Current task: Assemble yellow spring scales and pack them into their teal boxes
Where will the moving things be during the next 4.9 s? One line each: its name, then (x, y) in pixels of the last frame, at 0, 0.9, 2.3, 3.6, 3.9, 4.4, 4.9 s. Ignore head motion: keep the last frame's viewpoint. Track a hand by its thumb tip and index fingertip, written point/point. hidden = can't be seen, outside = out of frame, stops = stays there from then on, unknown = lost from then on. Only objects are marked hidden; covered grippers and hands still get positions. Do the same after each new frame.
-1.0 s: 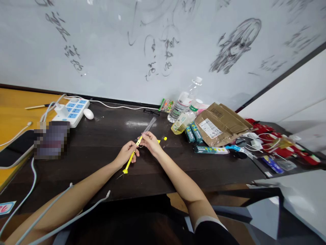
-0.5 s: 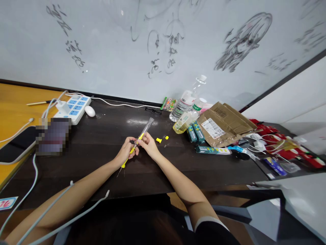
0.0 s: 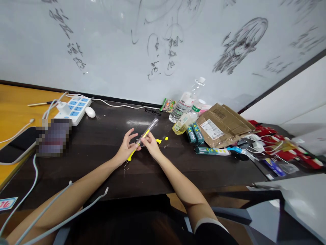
clear plastic scale tube: (149, 129) (161, 125) (151, 131) (151, 131) (151, 133) (146, 136) (139, 135)
yellow scale rod with hook: (138, 146) (152, 136) (151, 131) (151, 131) (151, 133) (147, 136) (141, 135)
left hand: (140, 144)/(134, 129) (140, 142)/(141, 145) (142, 145)/(141, 149) (141, 144)/(141, 150) (141, 145)/(139, 150) (135, 139)/(134, 145) (128, 136)/(126, 142)
right hand: (142, 138)/(143, 137) (156, 128)/(156, 130) (143, 137)/(147, 136) (142, 139)/(144, 137) (141, 141)/(144, 139) (139, 143)/(141, 145) (165, 148)/(166, 147)

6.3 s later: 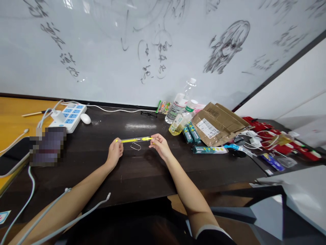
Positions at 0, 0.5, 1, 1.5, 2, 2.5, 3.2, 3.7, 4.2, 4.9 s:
yellow flanged end cap: (154, 143) (154, 143) (154, 143) (154, 143) (154, 143) (154, 141) (158, 136) (156, 137) (154, 138) (153, 139)
small metal coil spring: (149, 139) (146, 139) (140, 141) (137, 137) (138, 138) (138, 138) hidden hidden hidden hidden
right hand: (151, 139)/(152, 138) (152, 139)/(153, 138) (151, 141)/(152, 140) (166, 136)/(165, 132) (163, 142)/(162, 138) (154, 144)/(156, 142) (157, 139)/(159, 135) (156, 140)/(158, 135) (154, 141)/(155, 136) (152, 142)/(155, 138)

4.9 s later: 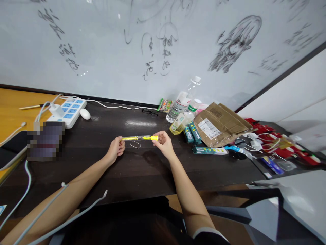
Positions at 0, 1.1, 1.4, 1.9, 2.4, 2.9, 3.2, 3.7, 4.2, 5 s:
right hand: (152, 141)/(156, 136) (157, 136)/(155, 133) (156, 137)/(155, 133) (156, 137)/(156, 134) (156, 136)/(155, 136) (157, 135)/(156, 135) (156, 136)/(156, 136) (158, 136)/(158, 133) (156, 138)/(157, 134) (155, 138)/(157, 134)

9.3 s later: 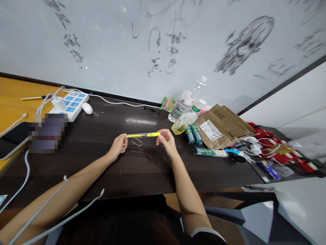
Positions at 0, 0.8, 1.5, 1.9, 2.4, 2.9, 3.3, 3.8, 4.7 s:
right hand: (159, 136)/(160, 133) (158, 137)/(160, 136) (160, 133)/(160, 134) (160, 133)/(159, 136) (160, 133)/(161, 135) (158, 135)/(159, 136) (159, 134)/(158, 134) (165, 138)/(164, 136) (159, 138)/(159, 135)

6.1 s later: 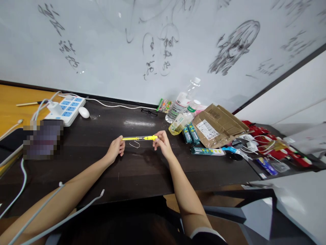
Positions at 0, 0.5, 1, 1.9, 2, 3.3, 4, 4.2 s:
clear plastic scale tube: (138, 138) (136, 137) (139, 139) (140, 141) (140, 141) (140, 144) stops
yellow scale rod with hook: (138, 138) (136, 137) (139, 139) (140, 141) (140, 141) (140, 144) stops
left hand: (124, 136)/(120, 145) (123, 135)/(119, 144) (129, 139)/(129, 150) (132, 143)/(136, 148) (133, 143)/(137, 149) (134, 145)/(138, 151) stops
right hand: (155, 138)/(157, 136) (152, 138)/(157, 134) (156, 136)/(161, 134) (160, 134)/(160, 130) (159, 134)/(159, 129) (158, 134)/(158, 134) stops

